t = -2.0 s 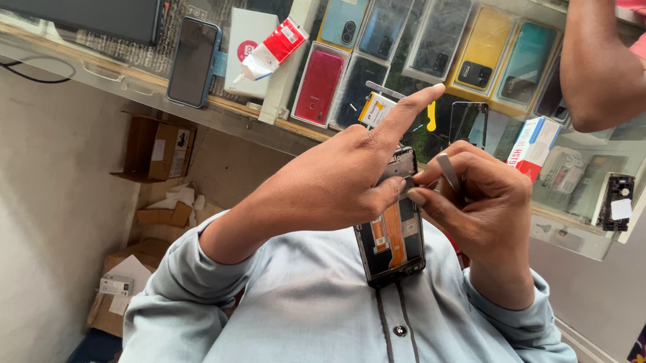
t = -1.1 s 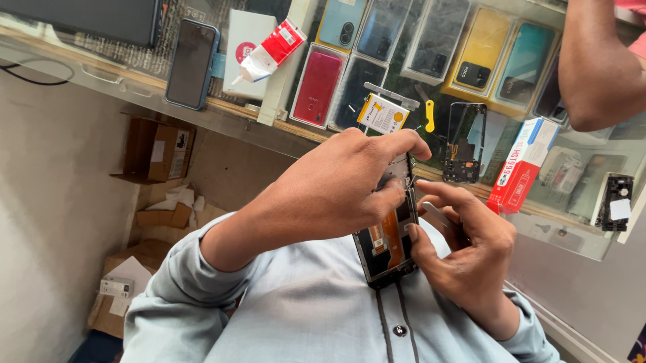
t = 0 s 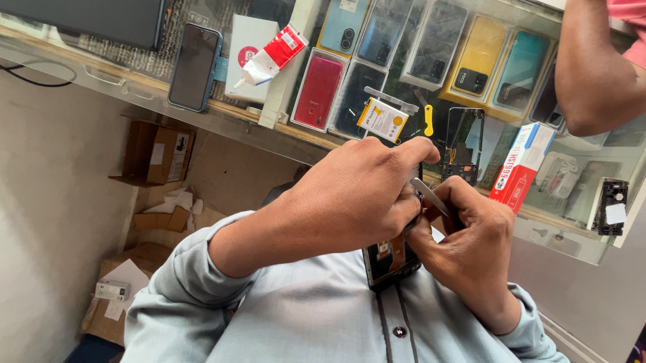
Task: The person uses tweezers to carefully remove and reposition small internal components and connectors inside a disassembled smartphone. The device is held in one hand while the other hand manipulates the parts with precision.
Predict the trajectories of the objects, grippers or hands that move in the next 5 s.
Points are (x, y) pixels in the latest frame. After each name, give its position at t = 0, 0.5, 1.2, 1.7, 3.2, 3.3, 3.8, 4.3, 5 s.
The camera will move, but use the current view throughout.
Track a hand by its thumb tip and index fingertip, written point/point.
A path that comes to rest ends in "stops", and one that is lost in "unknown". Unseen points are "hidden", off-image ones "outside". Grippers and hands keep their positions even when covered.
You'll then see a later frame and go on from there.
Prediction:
opened smartphone chassis: (392, 230) (401, 212) (394, 198) (392, 190) (384, 200) (384, 200) (383, 199) (385, 199) (387, 195)
metal tweezers: (436, 203) (460, 198) (454, 203) (455, 203) (467, 248) (467, 248) (474, 240) (472, 242) (466, 249)
left hand: (408, 199)/(425, 155) (417, 199)/(420, 117) (418, 200)/(410, 158) (416, 186)/(411, 155) (411, 195)/(406, 161) (410, 194)/(406, 160) (410, 193)/(403, 157) (412, 194)/(406, 156) (414, 188)/(408, 152)
right hand: (416, 212)/(435, 216) (427, 204)/(440, 206) (426, 204)/(436, 199) (420, 199)/(429, 189) (439, 208)/(445, 210) (439, 209)/(446, 211) (439, 202)/(446, 201) (438, 210)/(449, 208) (435, 208)/(447, 208)

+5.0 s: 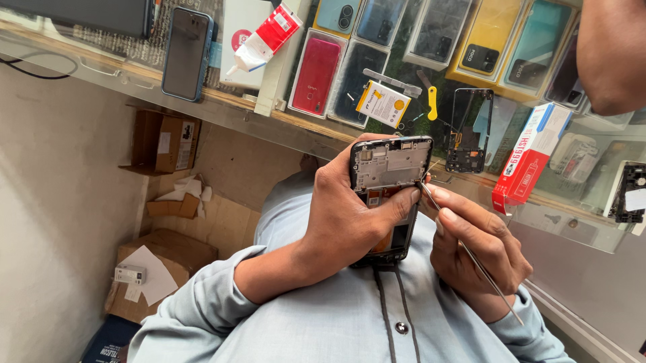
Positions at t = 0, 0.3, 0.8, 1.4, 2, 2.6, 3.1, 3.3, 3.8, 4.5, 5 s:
opened smartphone chassis: (387, 198) (384, 198) (385, 197) (384, 198) (385, 199) (387, 199) (381, 197) (384, 196) (329, 173) (324, 183) (334, 183)
metal tweezers: (470, 253) (472, 249) (474, 247) (473, 243) (471, 251) (472, 256) (521, 197) (462, 169) (492, 128) (445, 122) (451, 132)
left hand: (415, 190)/(409, 152) (414, 190)/(408, 156) (414, 189)/(408, 155) (414, 190)/(407, 154) (415, 194)/(415, 174) (418, 196)/(420, 176) (411, 190)/(413, 168) (411, 192)/(412, 170) (351, 163)/(351, 141) (344, 169)/(342, 151) (356, 170)/(356, 155)
right hand: (438, 210)/(451, 210) (439, 208)/(450, 210) (441, 208)/(452, 210) (439, 209)/(450, 208) (440, 211)/(450, 211) (444, 211)/(451, 213) (492, 186)/(483, 167) (425, 202)/(442, 161) (474, 136)/(479, 122) (442, 129)/(457, 116) (407, 154)/(431, 144)

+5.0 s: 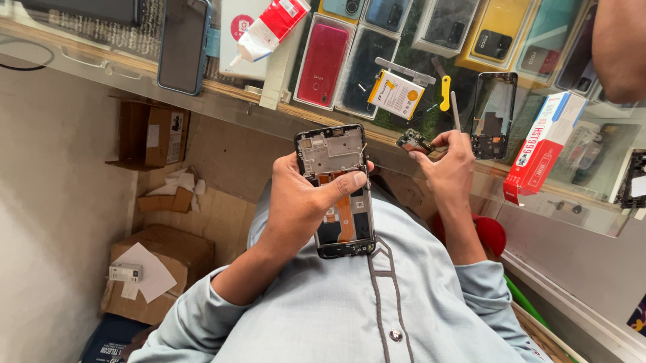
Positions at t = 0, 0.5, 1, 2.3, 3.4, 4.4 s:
opened smartphone chassis: (337, 190) (369, 200) (379, 204) (381, 204) stops
phone motherboard: (415, 143) (487, 120) hidden hidden hidden (401, 244)
left hand: (361, 177)/(361, 160) (397, 195)/(399, 171) (411, 201)/(412, 176) (414, 198)/(414, 178) stops
right hand: (411, 151)/(436, 141) (496, 120)/(511, 109) (415, 154)/(425, 138) (415, 156)/(423, 141) (407, 156)/(416, 132) (428, 192)/(431, 166)

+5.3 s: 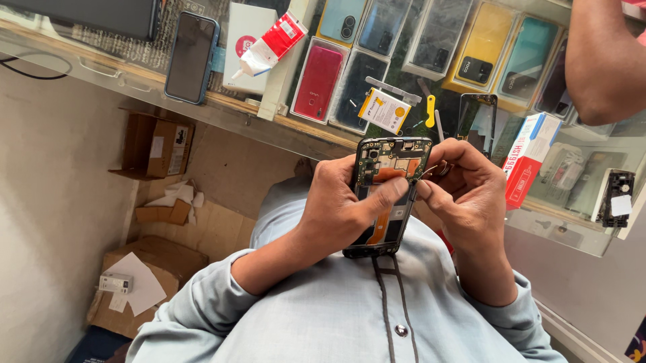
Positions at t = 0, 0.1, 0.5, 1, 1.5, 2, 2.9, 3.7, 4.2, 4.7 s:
opened smartphone chassis: (385, 197) (384, 197) (383, 198) (389, 201) (393, 199) (404, 201) (403, 197) (397, 198) (405, 199) (404, 198)
phone motherboard: (392, 163) (391, 164) (390, 166) (397, 171) (404, 169) (417, 169) stops
left hand: (404, 183)/(407, 172) (400, 184)/(403, 174) (399, 183)/(405, 173) (406, 191)/(408, 184) (388, 178)/(408, 177) (399, 181)/(415, 177) (384, 172)/(399, 167) (381, 177)/(397, 178) (386, 179)/(399, 180) (377, 184)/(402, 179)
right hand: (417, 181)/(426, 160) (417, 182)/(425, 161) (440, 178)/(428, 153) (434, 158)/(425, 147) (438, 156)/(436, 147) (419, 176)/(421, 143) (417, 166)/(426, 138) (441, 157)/(453, 154) (420, 171)/(432, 145) (418, 169)/(430, 146)

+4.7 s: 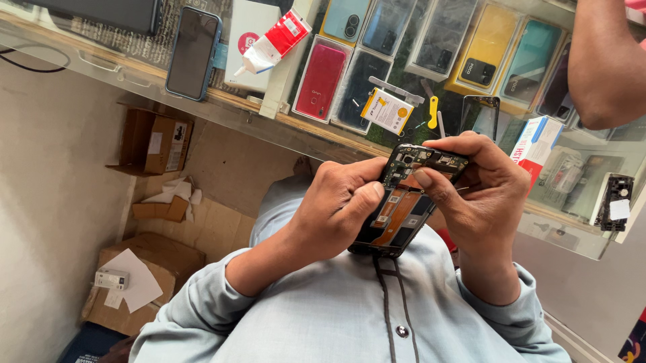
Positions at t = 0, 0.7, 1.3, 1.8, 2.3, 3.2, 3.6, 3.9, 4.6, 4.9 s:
phone motherboard: (423, 168) (416, 167) (418, 176) (413, 183) (409, 184) (410, 179) (407, 176) (405, 173) (410, 167) (418, 165)
left hand: (379, 184)/(404, 180) (405, 180)/(411, 178) (409, 189)/(408, 184) (413, 198)/(407, 188) (410, 195)/(404, 183) (409, 192)/(398, 188) (401, 187)/(399, 177) (394, 186)/(390, 164) (390, 180)/(401, 158) (396, 193)/(403, 169)
right hand: (421, 170)/(433, 147) (414, 167)/(423, 142) (428, 178)/(431, 173) (434, 174)/(433, 173) (432, 175)/(448, 167) (430, 169)/(436, 154) (418, 182)/(421, 164) (411, 179)/(418, 167) (416, 173)/(421, 161) (426, 169)/(430, 155)

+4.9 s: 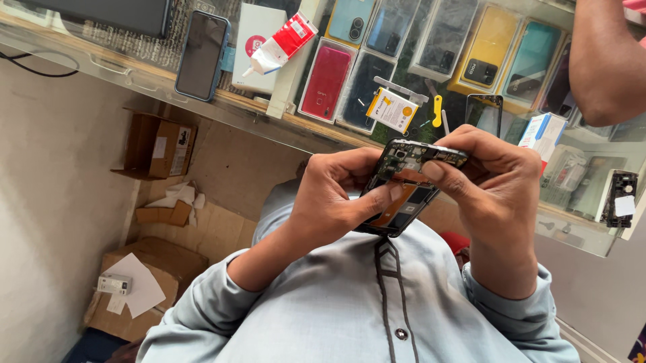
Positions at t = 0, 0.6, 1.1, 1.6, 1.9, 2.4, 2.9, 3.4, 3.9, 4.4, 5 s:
opened smartphone chassis: (403, 188) (400, 187) (402, 183) (399, 186) (398, 183) (395, 185) (396, 180) (407, 182) (370, 169) (407, 211) (401, 222)
metal tweezers: (446, 123) (446, 123) (446, 123) (446, 123) (446, 123) (446, 123) (446, 123) (446, 123) (450, 136) (505, 152) (514, 249)
phone motherboard: (420, 162) (413, 165) (416, 156) (409, 159) (408, 152) (400, 142) (401, 126) (411, 129) (363, 119) (392, 160) (387, 178)
left hand: (398, 190)/(405, 166) (386, 182)/(398, 166) (397, 186)/(403, 167) (394, 178)/(398, 165) (398, 173)/(401, 160) (399, 158)/(399, 142) (398, 147)/(400, 132) (410, 152)/(410, 133) (364, 135)/(370, 115) (406, 171)/(380, 146) (403, 189)/(425, 142)
right hand: (428, 166)/(432, 153) (418, 171)/(424, 157) (423, 158)/(426, 145) (415, 161)/(420, 148) (416, 155)/(421, 142) (467, 130)/(434, 115) (477, 214)/(491, 194) (465, 210)/(473, 203) (453, 148)/(464, 136) (500, 147)/(510, 133) (475, 230)/(495, 217)

